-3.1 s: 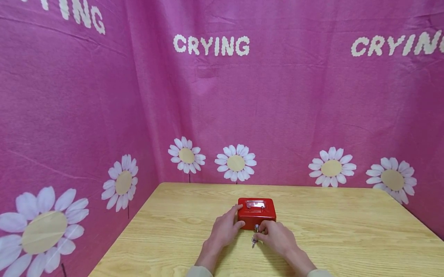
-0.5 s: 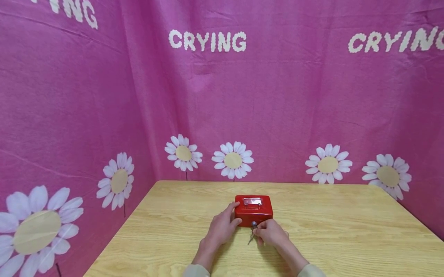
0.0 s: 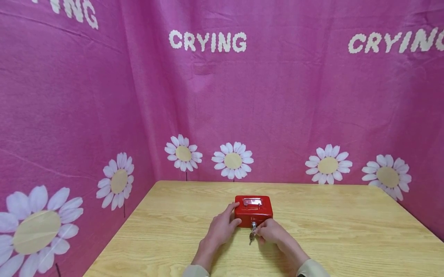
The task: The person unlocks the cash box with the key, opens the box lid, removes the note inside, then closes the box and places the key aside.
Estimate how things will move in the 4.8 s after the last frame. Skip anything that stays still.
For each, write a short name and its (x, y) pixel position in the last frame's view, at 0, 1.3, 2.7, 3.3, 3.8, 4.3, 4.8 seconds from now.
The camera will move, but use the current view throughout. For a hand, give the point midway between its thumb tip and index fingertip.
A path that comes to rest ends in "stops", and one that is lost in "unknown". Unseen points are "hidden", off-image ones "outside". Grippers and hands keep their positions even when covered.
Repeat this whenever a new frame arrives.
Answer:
right hand: (258, 230) (258, 228) (268, 211) (270, 208) stops

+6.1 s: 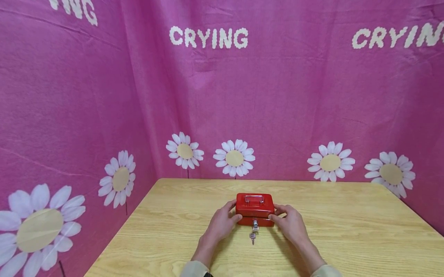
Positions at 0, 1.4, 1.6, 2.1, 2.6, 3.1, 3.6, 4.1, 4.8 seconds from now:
left hand: (241, 203) (241, 197) (241, 196) (241, 192) (242, 189) (242, 189) (244, 189) (247, 192) (247, 193)
right hand: (273, 207) (273, 200) (272, 199) (272, 193) stops

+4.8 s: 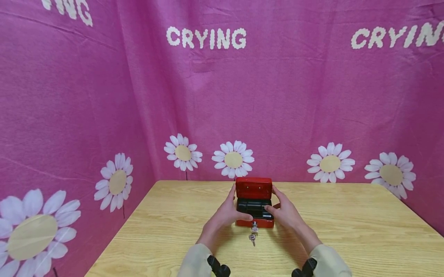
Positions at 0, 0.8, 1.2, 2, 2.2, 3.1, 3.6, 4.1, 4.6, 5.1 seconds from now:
left hand: (246, 195) (246, 196) (247, 201) (246, 206) (245, 207) (244, 209) stops
right hand: (270, 193) (268, 193) (272, 196) (269, 202) (269, 203) (269, 206) stops

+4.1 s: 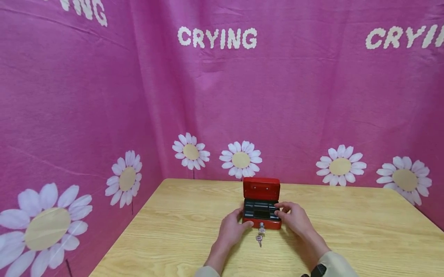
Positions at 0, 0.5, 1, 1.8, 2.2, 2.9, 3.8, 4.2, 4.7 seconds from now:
black plastic coin tray: (262, 210) (262, 210) (262, 211) (262, 211) (262, 211) (263, 207) (282, 208) (289, 208) (298, 209)
right hand: (276, 206) (276, 208) (275, 208) (275, 208) (275, 207) (277, 202) (293, 204) (300, 204) (308, 205)

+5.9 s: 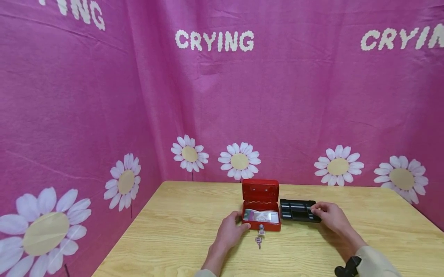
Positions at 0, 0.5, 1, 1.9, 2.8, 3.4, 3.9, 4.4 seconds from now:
right hand: (311, 207) (312, 207) (312, 206) (294, 204) (279, 208) (273, 209) stops

